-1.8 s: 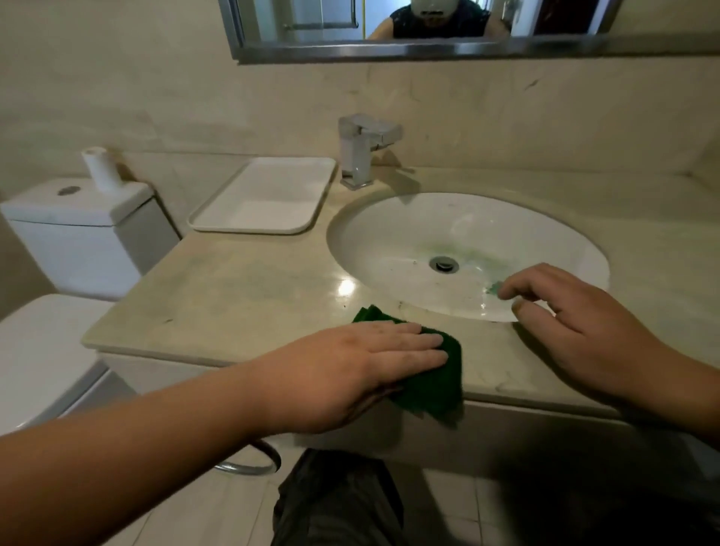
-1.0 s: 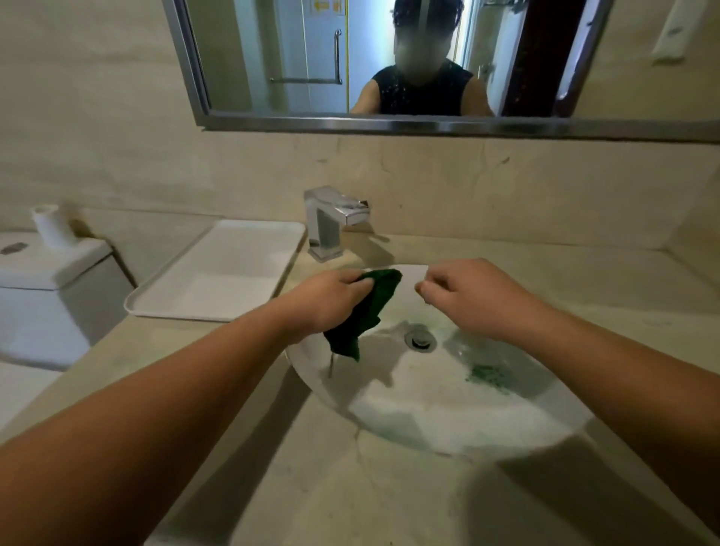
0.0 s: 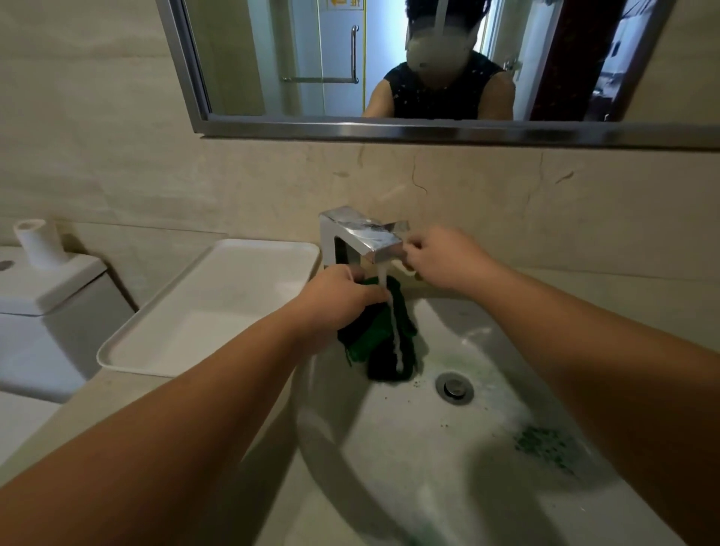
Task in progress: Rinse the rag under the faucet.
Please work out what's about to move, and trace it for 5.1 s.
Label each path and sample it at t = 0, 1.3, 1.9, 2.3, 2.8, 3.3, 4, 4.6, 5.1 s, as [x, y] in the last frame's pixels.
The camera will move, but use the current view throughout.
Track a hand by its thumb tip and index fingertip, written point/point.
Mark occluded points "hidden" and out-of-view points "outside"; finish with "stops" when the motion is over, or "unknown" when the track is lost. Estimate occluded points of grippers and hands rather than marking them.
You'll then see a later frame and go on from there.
dark green rag: [380, 331] [430, 349] [388, 355] [403, 345] [411, 297] [389, 339] [389, 307] [389, 320] [393, 330]
left hand: [388, 296]/[386, 297] [389, 276]/[400, 282] [382, 292]/[371, 299] [384, 331]/[384, 315] [358, 271]/[368, 268] [374, 279]/[387, 282] [353, 269]/[368, 266] [344, 266]/[356, 268] [355, 279]/[368, 278]
right hand: [402, 245]/[409, 267] [448, 306]/[438, 310] [412, 267]/[401, 279] [425, 250]/[416, 266] [489, 217]/[473, 226] [401, 307]/[403, 292] [414, 258]/[407, 273] [419, 262]/[410, 277] [414, 270]/[401, 274]

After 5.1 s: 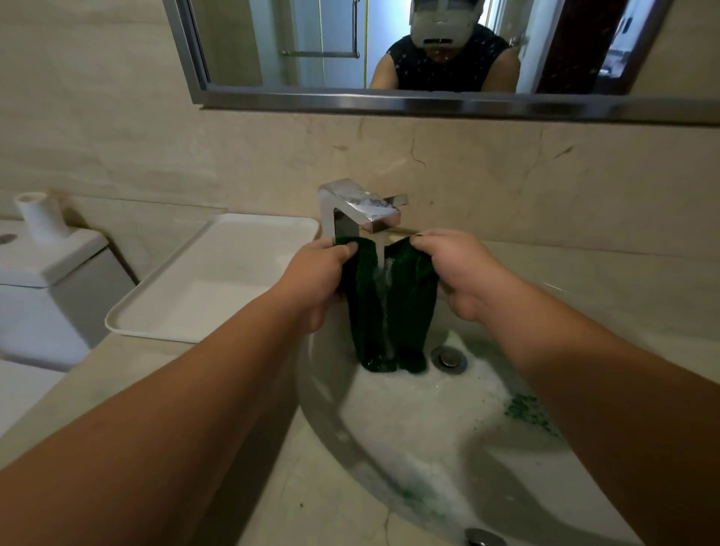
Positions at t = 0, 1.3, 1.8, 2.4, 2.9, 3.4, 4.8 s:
dark green rag: [390, 301] [394, 308] [453, 327] [421, 342] [424, 421] [464, 392] [391, 307]
left hand: [354, 251]/[367, 250] [376, 279]/[372, 271] [416, 327]/[425, 351] [453, 373]/[463, 355] [441, 437]/[433, 423] [472, 385]/[465, 351] [383, 332]/[379, 294]
right hand: [412, 243]/[399, 246] [416, 329]/[416, 330] [477, 295]/[474, 296] [470, 401]/[418, 285] [466, 392]/[473, 393] [471, 441]/[497, 413] [396, 335]/[395, 299]

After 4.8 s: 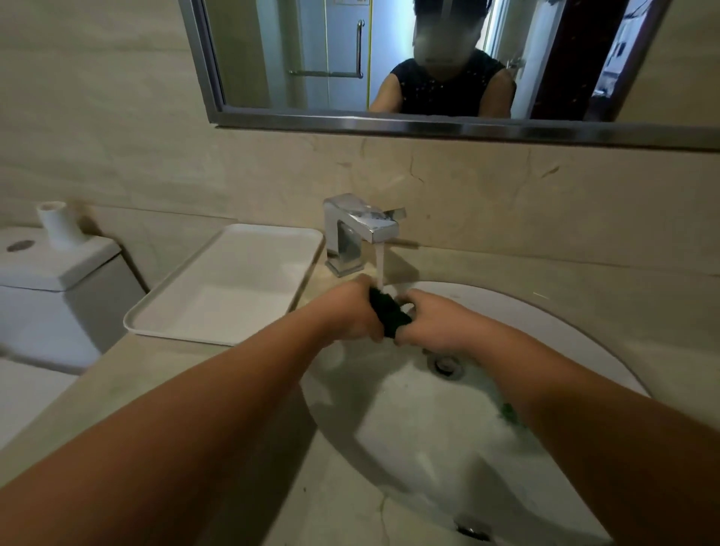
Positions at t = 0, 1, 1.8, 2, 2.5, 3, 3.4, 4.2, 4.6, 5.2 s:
dark green rag: [389, 313] [392, 318] [394, 315] [386, 317] [388, 313] [387, 312] [388, 298] [360, 308] [369, 320] [388, 338]
left hand: [382, 336]/[378, 301] [384, 265]/[394, 260] [385, 296]/[386, 271] [382, 273]/[377, 274] [395, 287]/[391, 288] [379, 266]/[381, 266] [354, 248]/[351, 252] [334, 235]/[325, 242] [334, 239]/[327, 245] [389, 276]/[384, 272]
right hand: [394, 339]/[394, 306] [402, 266]/[404, 271] [406, 261]/[397, 262] [407, 258]/[391, 264] [394, 246]/[396, 249] [403, 239]/[402, 246] [439, 235]/[430, 255] [416, 283]/[422, 265] [433, 266]/[432, 264] [405, 269]/[386, 253]

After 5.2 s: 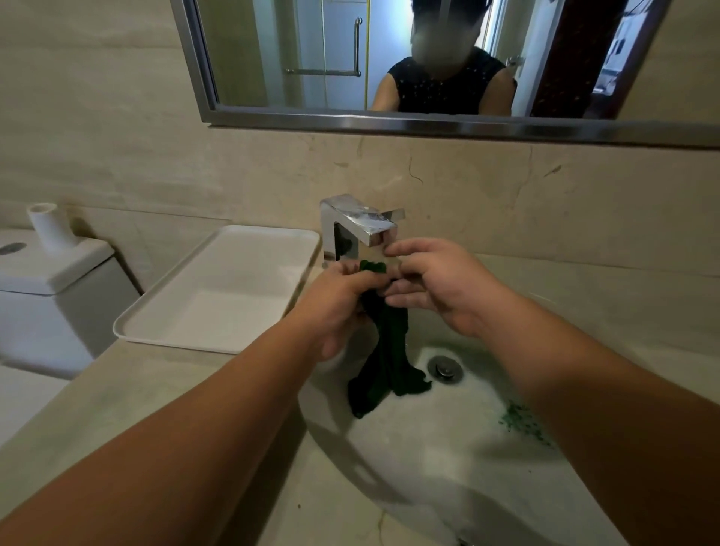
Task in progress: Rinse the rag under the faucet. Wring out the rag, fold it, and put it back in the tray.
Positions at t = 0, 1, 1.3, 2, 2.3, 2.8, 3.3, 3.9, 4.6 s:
dark green rag: [387, 343] [435, 321] [508, 340] [641, 309] [589, 325] [595, 323] [577, 329] [515, 312] [548, 328]
left hand: [387, 280]/[383, 275] [437, 263]/[447, 261] [514, 253]/[515, 247] [605, 299]/[610, 352] [608, 269]/[628, 307] [599, 356]/[600, 341] [559, 316]/[569, 293] [569, 336]/[568, 336] [530, 311]/[537, 306]
right hand: [404, 272]/[384, 255] [434, 278]/[422, 274] [519, 270]/[506, 265] outside/[700, 210] [655, 312]/[611, 297] [635, 308]/[623, 287] [576, 354]/[593, 350] [565, 281]/[544, 224] [562, 355]/[583, 359]

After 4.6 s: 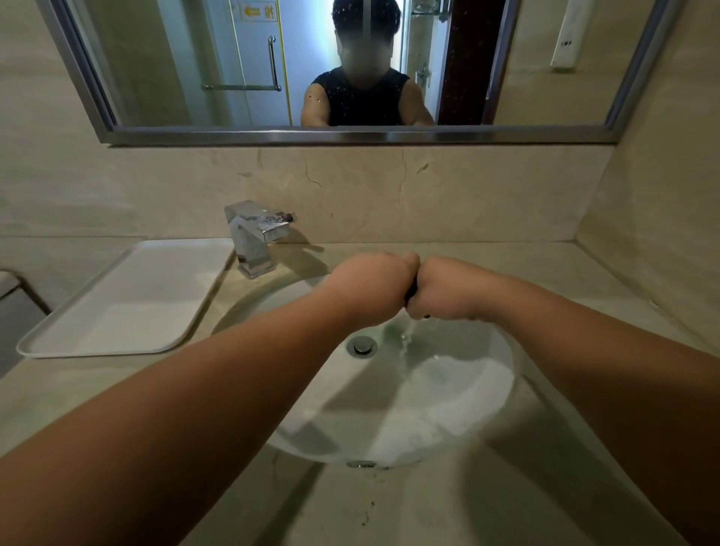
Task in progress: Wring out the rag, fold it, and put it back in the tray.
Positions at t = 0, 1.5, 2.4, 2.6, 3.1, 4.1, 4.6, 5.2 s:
dark green rag: [411, 290] [403, 295] [361, 314] [381, 305] [382, 318] [287, 333] [215, 376] [163, 353]
left hand: [399, 280]/[403, 274] [386, 282]/[390, 272] [399, 331]/[364, 321] [391, 335]/[369, 319] [371, 302]/[373, 280] [283, 363]/[291, 337] [185, 388]/[218, 383] [111, 329]/[153, 333]
right hand: [422, 309]/[433, 309] [406, 318]/[420, 313] [382, 281]/[370, 267] [399, 300]/[403, 292] [389, 320]/[362, 308] [297, 334]/[279, 307] [221, 326]/[211, 329] [150, 335]/[156, 317]

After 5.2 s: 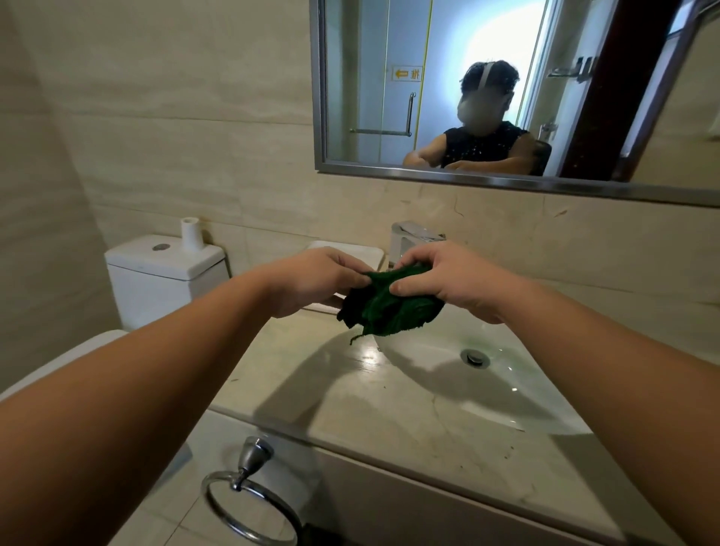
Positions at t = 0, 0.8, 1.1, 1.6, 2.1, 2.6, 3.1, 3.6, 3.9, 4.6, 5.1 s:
dark green rag: [389, 303] [374, 298] [340, 298] [327, 315] [315, 308] [317, 332] [305, 343] [298, 367] [295, 372] [294, 367] [282, 356]
left hand: [361, 282]/[379, 291] [346, 236]/[358, 247] [359, 234]/[362, 240] [331, 230]/[328, 242] [251, 282]/[259, 265] [242, 294]/[241, 284] [198, 363]/[217, 345] [198, 359]/[201, 350] [210, 360]/[218, 345] [195, 366]/[198, 362] [198, 316]/[204, 322]
right hand: [392, 288]/[394, 279] [396, 290]/[381, 270] [353, 261]/[350, 252] [311, 258]/[339, 264] [337, 258]/[347, 245] [397, 287]/[393, 289] [390, 331]/[388, 331] [377, 326]/[378, 330] [360, 341]/[357, 328] [365, 322]/[359, 307] [401, 290]/[398, 286]

